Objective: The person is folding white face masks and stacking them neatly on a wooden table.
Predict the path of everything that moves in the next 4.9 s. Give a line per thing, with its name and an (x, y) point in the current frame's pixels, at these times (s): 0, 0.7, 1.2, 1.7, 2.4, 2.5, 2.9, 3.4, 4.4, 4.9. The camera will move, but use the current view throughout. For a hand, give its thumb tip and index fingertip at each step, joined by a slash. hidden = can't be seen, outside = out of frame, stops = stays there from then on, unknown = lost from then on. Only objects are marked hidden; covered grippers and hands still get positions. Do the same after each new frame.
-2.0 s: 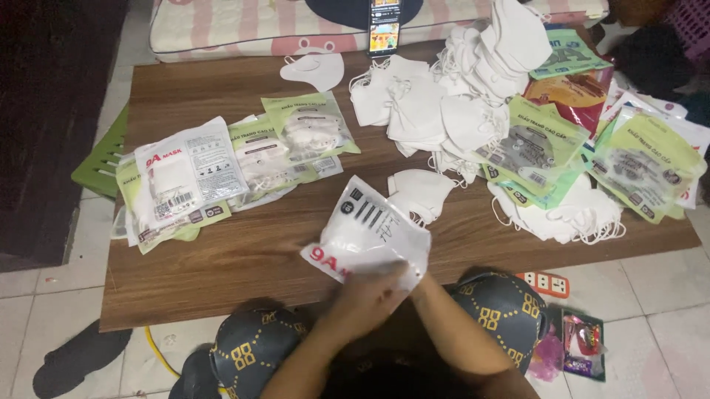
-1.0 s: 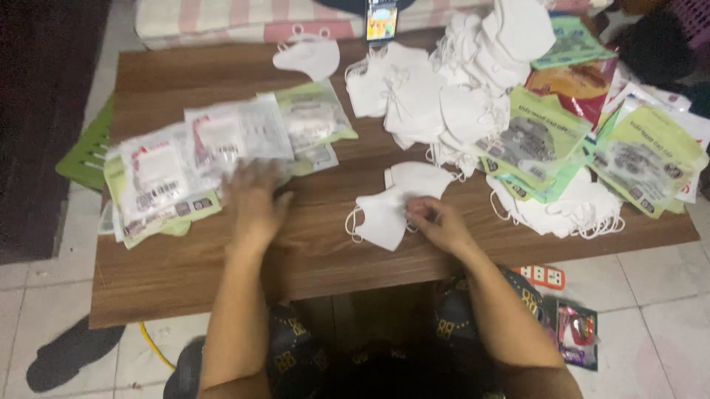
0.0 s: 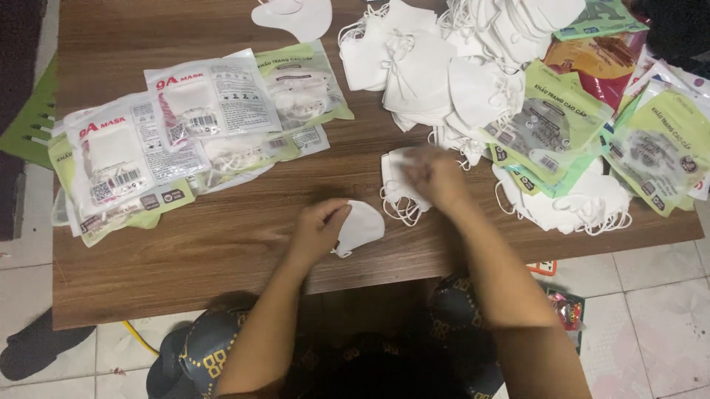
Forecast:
small stack of white masks: (357, 226) (351, 213) (342, 205) (363, 201) (350, 208) (353, 213) (351, 211) (341, 204) (354, 212) (339, 199)
white face mask: (405, 177) (411, 183) (386, 213) (368, 198) (350, 208) (353, 213) (351, 211) (341, 204) hidden hidden
white face mask: hidden hidden (411, 170) (411, 170) (411, 170) (411, 170) (406, 181) (382, 206) (355, 212) (337, 200)
left hand: (346, 208)/(354, 203) (334, 197)/(340, 193) (329, 193)/(334, 188) (389, 232)/(395, 222) (339, 205)/(345, 200) (332, 202)/(341, 198) (326, 197)/(337, 196) (326, 195)/(337, 193) (327, 196)/(338, 193) (314, 192)/(323, 188)
right hand: (401, 171)/(403, 156) (409, 184)/(415, 173) (379, 200)/(382, 192) (374, 184)/(371, 183) (406, 177)/(409, 164) (412, 172)/(415, 148) (415, 176)/(419, 153) (408, 178)/(406, 170) (411, 178)/(415, 159) (411, 184)/(418, 168)

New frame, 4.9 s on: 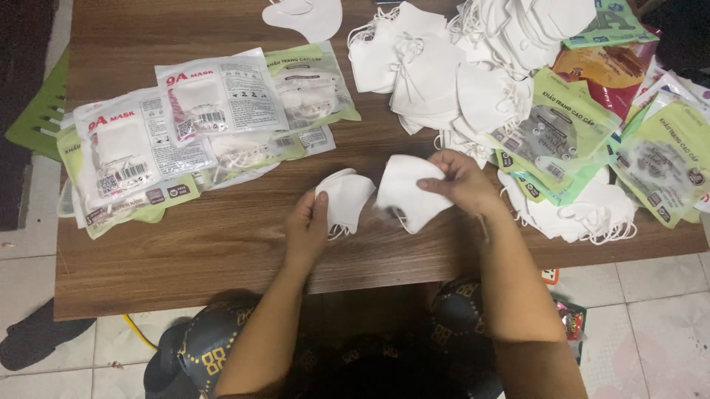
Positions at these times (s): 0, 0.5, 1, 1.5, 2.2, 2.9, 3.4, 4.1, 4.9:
small stack of white masks: (344, 199) (362, 221) (364, 216) (361, 214) (374, 230) (367, 225) (396, 230) (422, 243) (428, 252)
white face mask: (413, 192) (368, 225) (360, 218) (354, 215) hidden hidden hidden hidden hidden
white face mask: hidden (420, 176) (409, 185) (417, 181) (370, 222) (385, 195) (378, 226) (400, 246) (402, 227)
thick stack of white masks: hidden hidden hidden hidden (493, 98) (493, 98) (493, 98) (499, 91) (339, 193)
left hand: (319, 192)/(328, 189) (348, 205)/(355, 202) (335, 198)/(344, 196) (329, 202)/(344, 196) (345, 203)/(352, 204) (332, 195)/(338, 195) (348, 208)/(349, 203) (371, 233)/(376, 224) (319, 188)/(311, 175)
right hand: (416, 187)/(424, 171) (369, 217)/(372, 203) (418, 178)/(423, 158) (427, 173)/(431, 162) (373, 205)/(377, 188) (405, 177)/(410, 170) (383, 198)/(384, 191) (489, 129)/(481, 113) (403, 222)/(402, 182)

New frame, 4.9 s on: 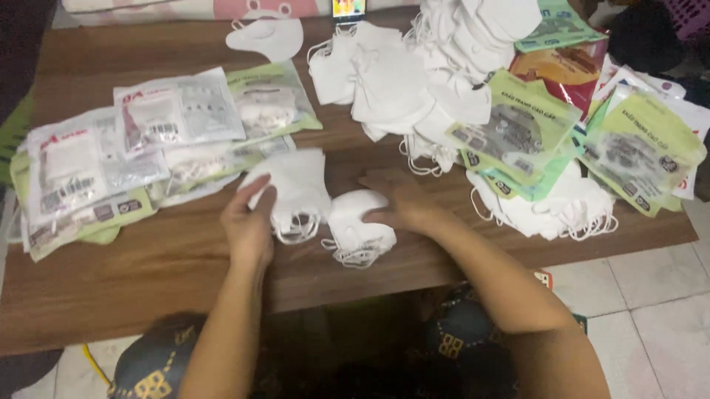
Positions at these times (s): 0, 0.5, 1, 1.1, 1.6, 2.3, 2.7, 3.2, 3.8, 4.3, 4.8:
small stack of white masks: (359, 225) (367, 213) stops
white face mask: (359, 223) (384, 200) (381, 195) (369, 216) (338, 220) (335, 231) (330, 228) hidden hidden hidden hidden
thick stack of white masks: (291, 191) (313, 206) (313, 212) (312, 219) (324, 222) (327, 234) (322, 231) (328, 243) (338, 249) (340, 246) (330, 238)
white face mask: hidden hidden hidden hidden (392, 193) (398, 193) (401, 194) (382, 234) (360, 245) (365, 245) (383, 234)
left hand: (272, 189)/(264, 176) (303, 203)/(297, 191) (305, 200)/(309, 191) (312, 203)/(321, 197) (318, 208)/(324, 208) (312, 216)/(319, 218) (308, 215)/(317, 214) (324, 222)/(336, 223) (326, 220)/(339, 225) (320, 216)/(333, 224) (307, 217)/(326, 222)
right hand: (364, 221)/(362, 182) (396, 200)/(399, 175) (390, 174)/(391, 160) (373, 193)/(372, 185) (390, 181)/(393, 158) (408, 183)/(405, 169) (411, 174)/(407, 163) (381, 210)/(377, 194) (353, 229)/(347, 207) (364, 217)/(365, 212) (385, 218)/(380, 193)

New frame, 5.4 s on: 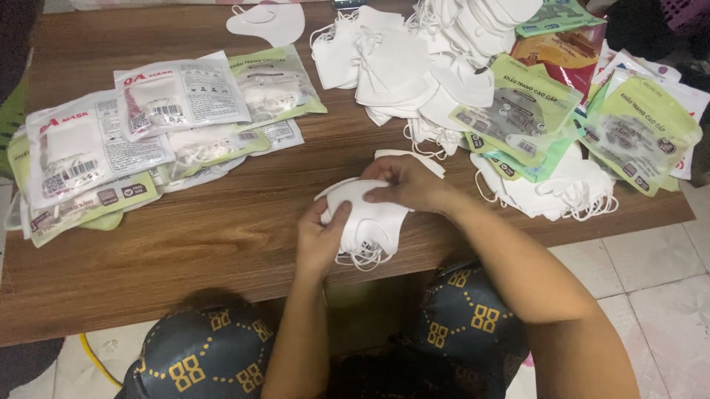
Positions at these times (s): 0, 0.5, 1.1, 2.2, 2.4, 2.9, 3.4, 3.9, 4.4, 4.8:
thick stack of white masks: (355, 219) (341, 206) (341, 206) (343, 206) (342, 205) (343, 207) (348, 213) stops
white face mask: (366, 217) (343, 205) (343, 205) (345, 205) (344, 204) (345, 207) hidden hidden hidden hidden
white face mask: hidden (400, 179) (400, 179) (402, 176) (402, 175) (394, 185) (366, 219) (362, 221) (360, 220) (355, 217)
left hand: (349, 204)/(347, 200) (325, 204)/(329, 189) (325, 206)/(328, 192) (325, 206)/(328, 191) (325, 206)/(328, 191) (324, 197)/(330, 191) (333, 191)/(346, 194) (306, 186)/(332, 192) (331, 194)/(336, 199) (328, 197)/(328, 197)
right hand: (367, 202)/(363, 182) (403, 178)/(408, 153) (416, 165)/(415, 159) (415, 165)/(415, 153) (412, 168)/(410, 159) (390, 183)/(387, 159) (364, 212)/(358, 193) (366, 215)/(357, 193) (404, 173)/(406, 149) (410, 169)/(412, 154)

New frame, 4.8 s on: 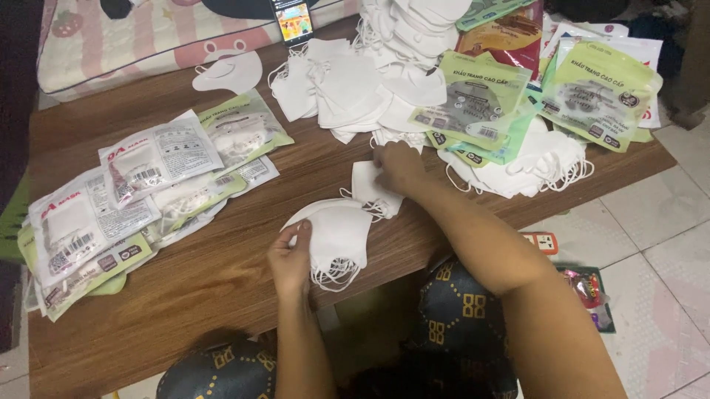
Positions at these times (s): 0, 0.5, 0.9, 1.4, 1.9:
white face mask: (375, 187) (379, 190) (376, 182) (322, 225) (302, 235)
right hand: (380, 179)/(380, 165) (381, 181)/(380, 164) (386, 163)/(386, 153) (350, 218)/(344, 204) (344, 226)/(340, 218)

